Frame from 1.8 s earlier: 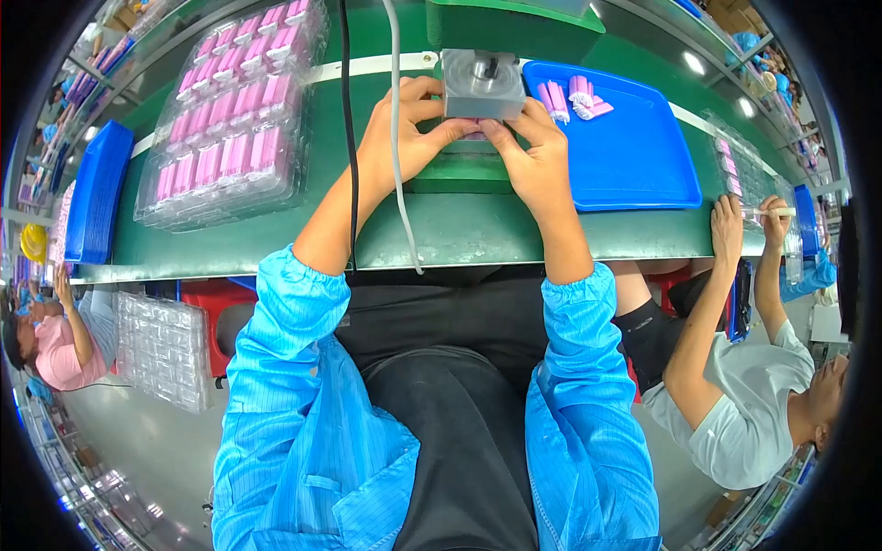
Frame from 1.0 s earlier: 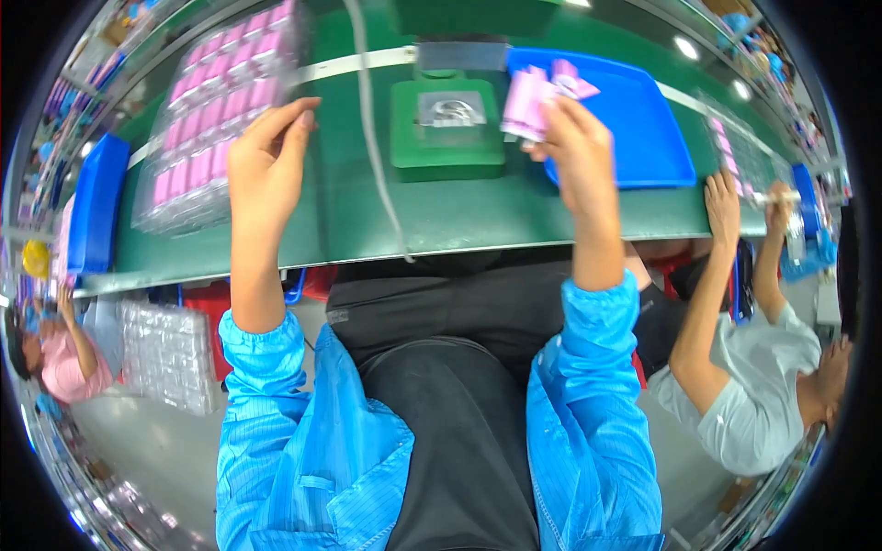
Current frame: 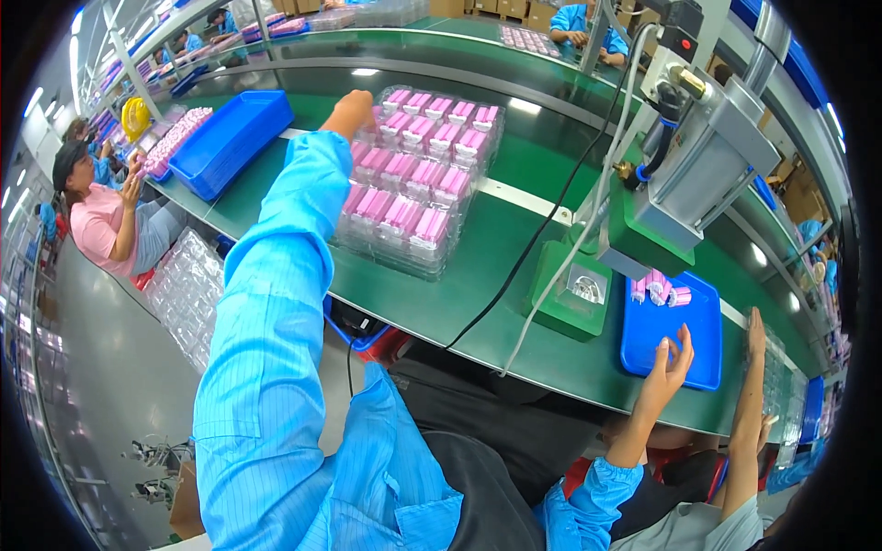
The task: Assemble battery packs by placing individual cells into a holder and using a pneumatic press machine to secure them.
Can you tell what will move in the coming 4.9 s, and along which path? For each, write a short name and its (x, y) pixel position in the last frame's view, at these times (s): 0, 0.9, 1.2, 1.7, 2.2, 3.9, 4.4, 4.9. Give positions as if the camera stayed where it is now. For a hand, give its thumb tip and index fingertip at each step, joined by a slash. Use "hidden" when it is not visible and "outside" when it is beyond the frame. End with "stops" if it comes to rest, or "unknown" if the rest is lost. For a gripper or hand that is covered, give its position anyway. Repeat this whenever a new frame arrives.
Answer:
pink battery cell bundle: (372, 118) (593, 263) (596, 266) (592, 270) (587, 270) (590, 270) (621, 291) (680, 316)
left hand: (372, 127)/(364, 114) (592, 282)/(588, 264) (592, 286)/(595, 262) (582, 276)/(589, 263) (580, 278)/(582, 262) (588, 274)/(588, 259) (505, 245)/(505, 239) (429, 100)/(421, 100)
right hand: (666, 341)/(683, 325) (608, 295)/(621, 273) (596, 278)/(602, 260) (595, 281)/(599, 267) (591, 280)/(598, 271) (594, 280)/(599, 266) (633, 296)/(627, 287) (676, 338)/(689, 325)

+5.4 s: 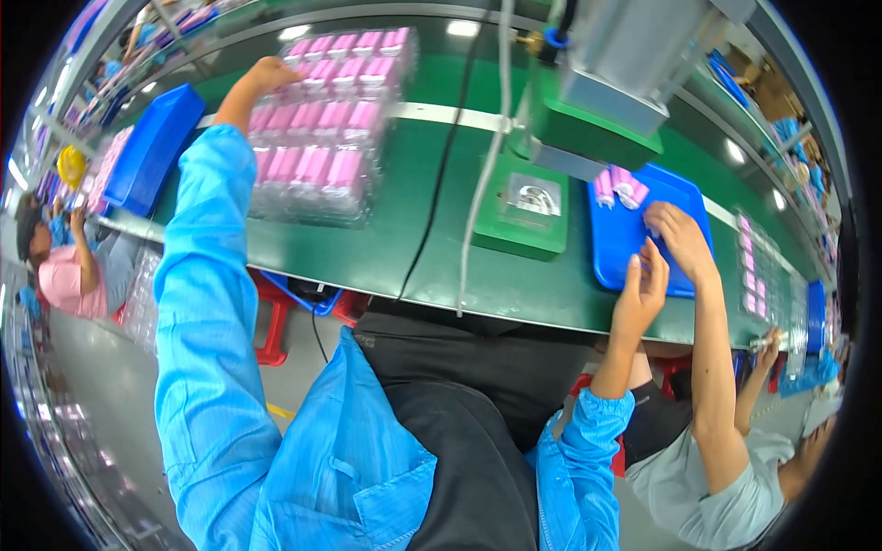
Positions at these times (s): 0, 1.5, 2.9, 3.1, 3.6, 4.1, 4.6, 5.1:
pink battery cell bundle: (296, 73) (540, 184) (539, 185) (536, 198) (543, 187) (646, 205) stops
pink battery cell bundle: hidden hidden hidden hidden hidden hidden (320, 83) (381, 67)
left hand: (297, 76)/(287, 80) (534, 192)/(531, 171) (531, 194)/(530, 177) (532, 196)/(532, 180) (524, 166)/(523, 163) (342, 142)/(349, 123) (323, 87)/(306, 76) (388, 88)/(380, 78)
right hand: (635, 259)/(646, 241) (544, 200)/(548, 184) (542, 199)/(547, 182) (542, 200)/(545, 183) (556, 184)/(550, 171) (677, 215)/(688, 204) (604, 253)/(617, 229) (588, 255)/(603, 234)

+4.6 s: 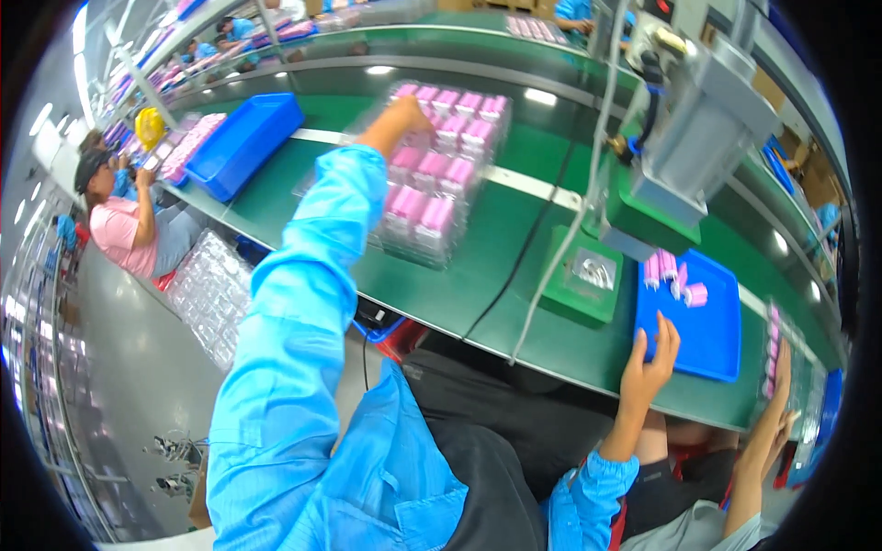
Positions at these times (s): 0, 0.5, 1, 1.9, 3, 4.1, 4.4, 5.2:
pink battery cell bundle: (425, 128) (490, 131) (608, 259) (605, 264) (599, 276) (598, 275) (604, 265) (607, 263)
left hand: (427, 132)/(413, 118) (494, 152)/(487, 141) (607, 276)/(605, 253) (594, 271)/(596, 254) (590, 272)/(593, 258) (593, 270)/(595, 257) (594, 272)/(595, 257) (597, 270)/(601, 254)
right hand: (646, 333)/(660, 313) (632, 332)/(648, 315) (626, 309)/(641, 289) (605, 275)/(609, 263) (603, 277)/(606, 264) (603, 275)/(605, 259) (605, 275)/(608, 261) (606, 275)/(612, 261)

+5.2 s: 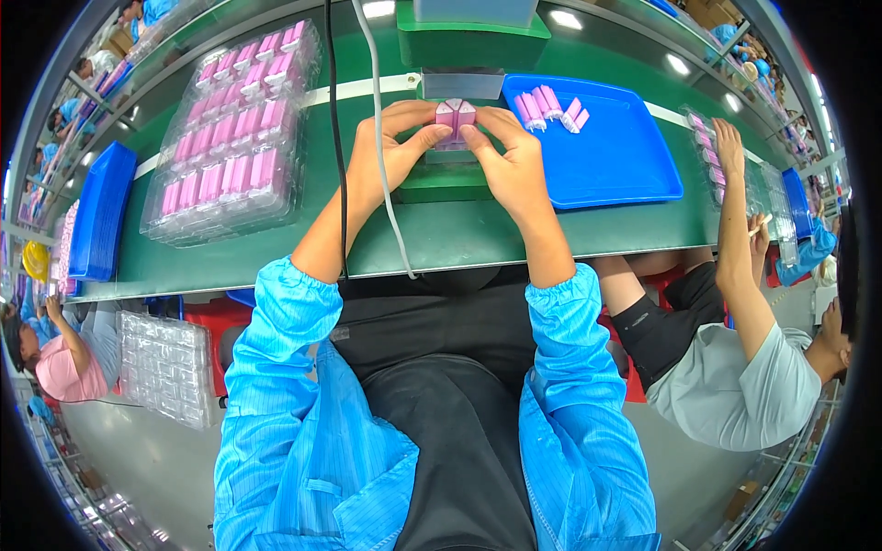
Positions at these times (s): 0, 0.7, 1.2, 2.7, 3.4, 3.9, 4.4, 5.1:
pink battery cell bundle: (455, 120) (482, 190) (547, 186) (598, 130) stops
pink battery cell bundle: hidden hidden hidden (407, 117) (460, 124) (456, 123) (456, 123) (458, 139)
left hand: (448, 132)/(447, 113) (357, 167)/(365, 165) (338, 208)/(341, 206) (412, 114)/(411, 116) (459, 139)/(459, 115) (451, 136)/(447, 119) stops
right hand: (463, 133)/(465, 115) (503, 171)/(474, 155) (567, 174)/(533, 147) (553, 187)/(560, 164) (467, 130)/(461, 109) (464, 133)/(461, 115) stops

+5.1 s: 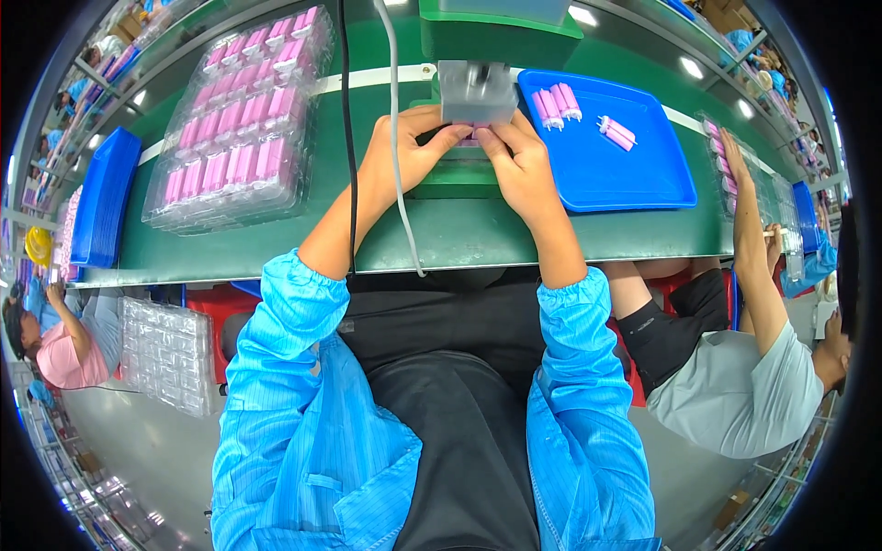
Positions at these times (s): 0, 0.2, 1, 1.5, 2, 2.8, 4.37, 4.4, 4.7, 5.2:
pink battery cell bundle: (473, 135) (470, 137) (523, 136) (590, 143) stops
pink battery cell bundle: hidden hidden hidden hidden hidden (467, 110) (471, 140) stops
left hand: (464, 130)/(463, 120) (464, 134)/(462, 120) (313, 139)/(333, 138) (269, 35)/(260, 31) (281, 43)/(275, 36) (476, 128)/(460, 118) (465, 136)/(465, 117) stops
right hand: (481, 135)/(477, 117) (480, 135)/(474, 117) (537, 136)/(519, 131) (590, 171)/(612, 143) (566, 184)/(579, 161) (529, 140)/(533, 116) (479, 135)/(482, 123) stops

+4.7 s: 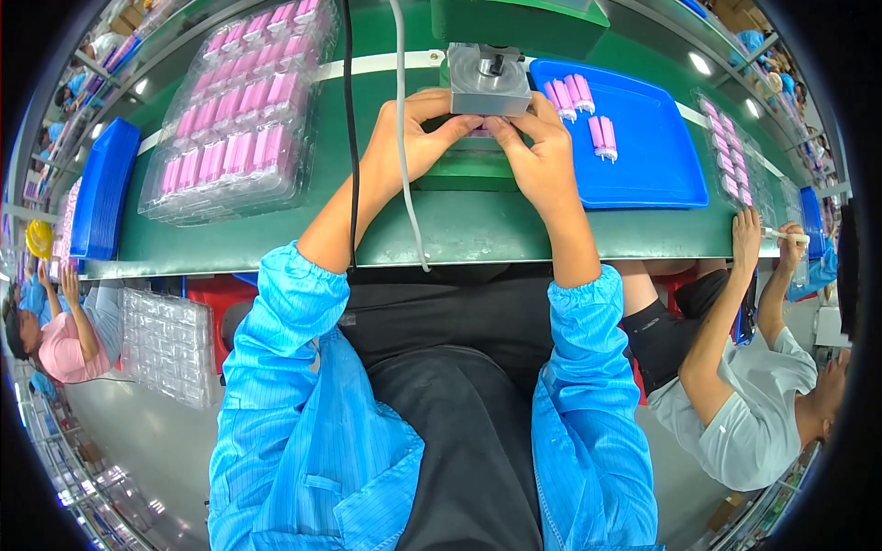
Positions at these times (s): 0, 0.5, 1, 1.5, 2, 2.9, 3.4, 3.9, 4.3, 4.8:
pink battery cell bundle: (482, 128) (483, 128) (484, 102) (510, 160) (630, 131) (609, 115) stops
pink battery cell bundle: hidden hidden hidden hidden hidden outside (466, 94) (483, 100) (483, 106) (482, 108)
left hand: (475, 125)/(475, 109) (477, 124)/(476, 105) (480, 105)/(472, 93) (412, 130)/(406, 132) (247, 10)/(240, 16) outside (481, 103)/(477, 91) (482, 126)/(486, 93) (476, 119)/(474, 100) (476, 121)/(473, 102)
right hand: (490, 124)/(490, 108) (490, 124)/(495, 107) (491, 113)/(495, 96) (526, 155)/(503, 146) (640, 133)/(635, 124) (609, 168)/(620, 142) (606, 156)/(620, 130) (497, 118)/(504, 87) (495, 119)/(495, 99) (490, 120)/(493, 106)

